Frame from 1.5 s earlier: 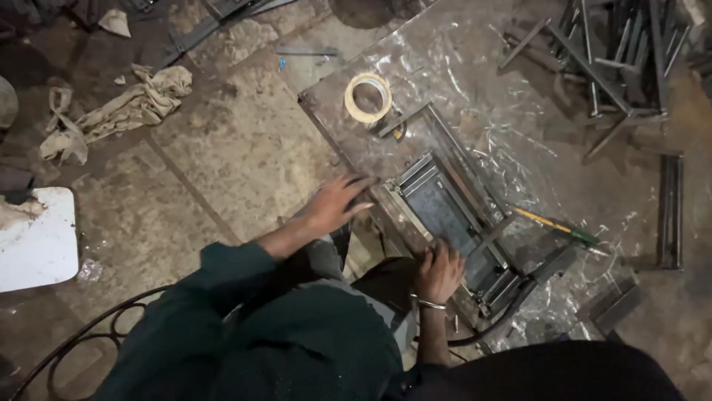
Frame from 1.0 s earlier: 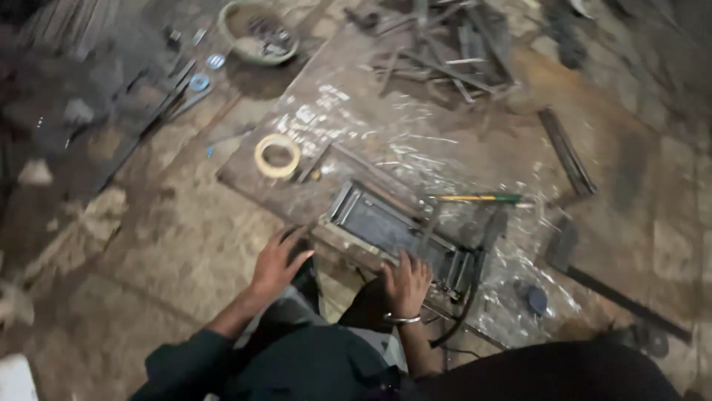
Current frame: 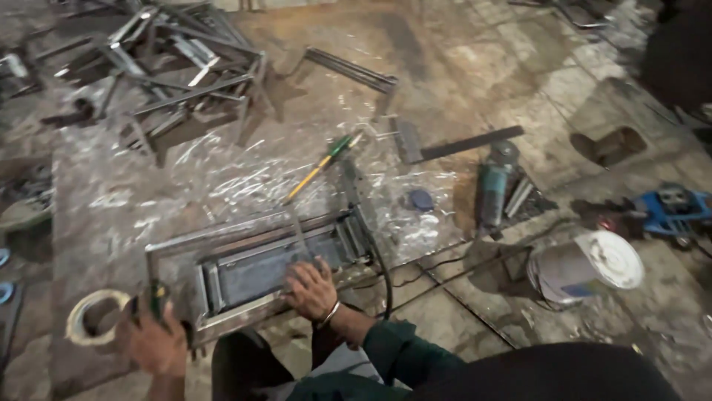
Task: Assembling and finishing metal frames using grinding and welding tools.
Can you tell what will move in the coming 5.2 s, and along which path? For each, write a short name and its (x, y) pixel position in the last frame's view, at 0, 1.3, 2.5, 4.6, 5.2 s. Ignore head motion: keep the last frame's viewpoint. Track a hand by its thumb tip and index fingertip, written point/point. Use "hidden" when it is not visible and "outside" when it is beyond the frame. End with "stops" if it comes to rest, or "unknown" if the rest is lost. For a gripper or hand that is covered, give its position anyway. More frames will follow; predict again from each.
left hand: (170, 304)/(144, 295) (164, 296)/(140, 285) (150, 309)/(123, 301) (196, 309)/(170, 296) (186, 315)/(157, 305)
right hand: (283, 296)/(286, 277) (283, 291)/(286, 275) (264, 302)/(271, 287) (271, 292)/(283, 275) (230, 333)/(239, 314)

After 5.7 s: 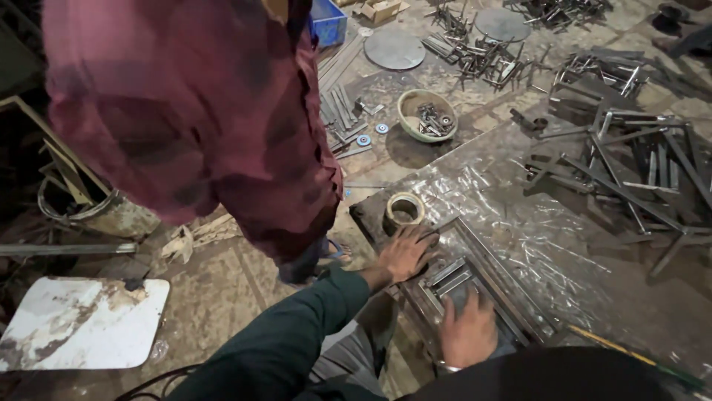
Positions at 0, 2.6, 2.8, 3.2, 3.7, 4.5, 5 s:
right hand: (445, 302)/(467, 286) (465, 341)/(473, 336) (462, 321)/(470, 316) (463, 322)/(473, 317) (464, 323)/(472, 317) (460, 320)/(469, 314) (449, 265)/(442, 279)

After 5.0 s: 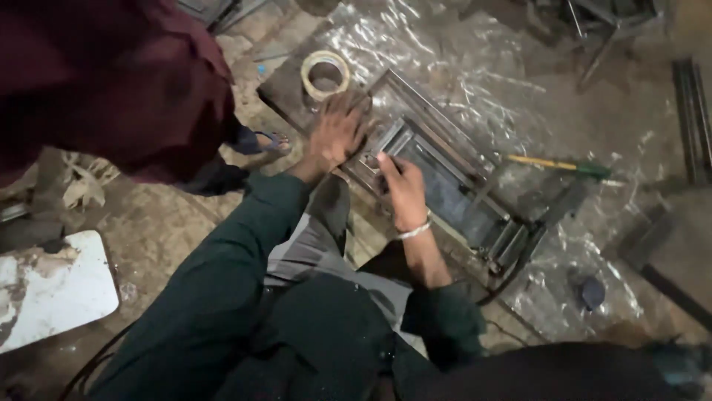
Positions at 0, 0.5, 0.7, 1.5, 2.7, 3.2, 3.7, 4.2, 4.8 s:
left hand: (367, 138)/(368, 109) (385, 153)/(382, 128) (383, 156)/(381, 131) (376, 155)/(372, 132) (382, 146)/(382, 125) (380, 144)/(379, 121) (379, 141)/(380, 119) stops
right hand: (387, 156)/(384, 172) (378, 188)/(391, 170) (389, 179)/(396, 184) (425, 220)/(444, 211) (418, 247)/(435, 240) (419, 226)/(436, 218) (419, 223)/(434, 216) stops

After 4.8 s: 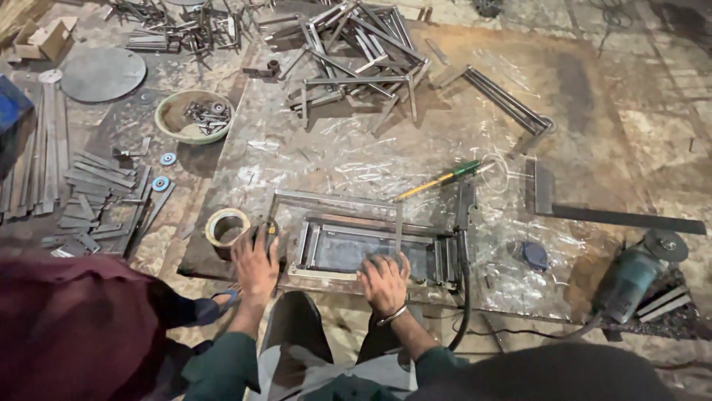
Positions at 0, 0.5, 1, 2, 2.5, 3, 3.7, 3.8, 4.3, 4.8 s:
right hand: (360, 273)/(365, 261) (359, 271)/(364, 259) (358, 273)/(363, 261) (359, 274)/(363, 263) (463, 101)/(452, 97) (453, 144)/(465, 131) (349, 284)/(358, 263) stops

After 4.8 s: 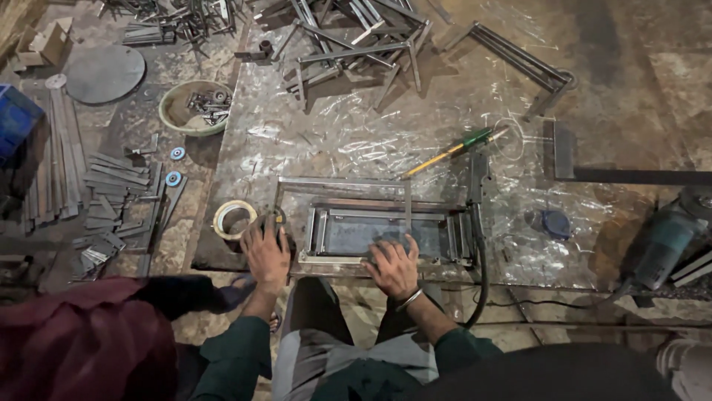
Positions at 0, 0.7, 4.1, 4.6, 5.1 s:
right hand: (365, 263)/(372, 245) (364, 260)/(372, 245) (411, 334)/(414, 303) (408, 331)/(409, 311) (417, 304)/(424, 288)

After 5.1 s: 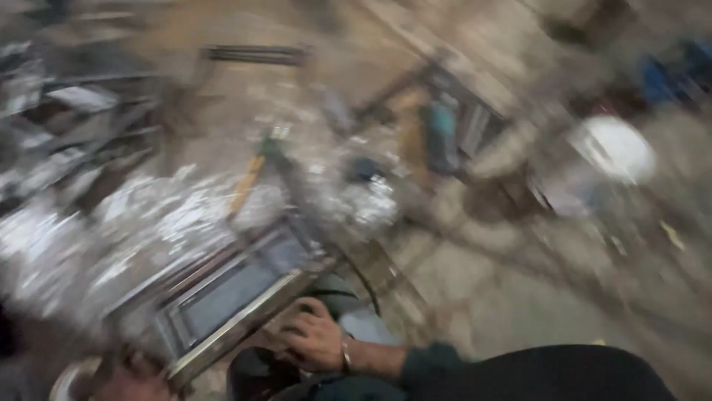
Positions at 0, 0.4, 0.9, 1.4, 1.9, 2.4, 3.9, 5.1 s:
left hand: (157, 364)/(139, 355) (146, 350)/(121, 348) (140, 352)/(118, 345) (140, 352)/(119, 347) (143, 354)/(123, 350) (148, 348)/(129, 344) (142, 350)/(120, 346) (157, 348)/(137, 341)
right hand: (285, 356)/(278, 339) (282, 348)/(276, 333) (264, 323)/(256, 306) (255, 219)/(259, 204) (244, 305)/(231, 272) (246, 304)/(248, 282) (242, 321)/(251, 301) (201, 362)/(180, 344)

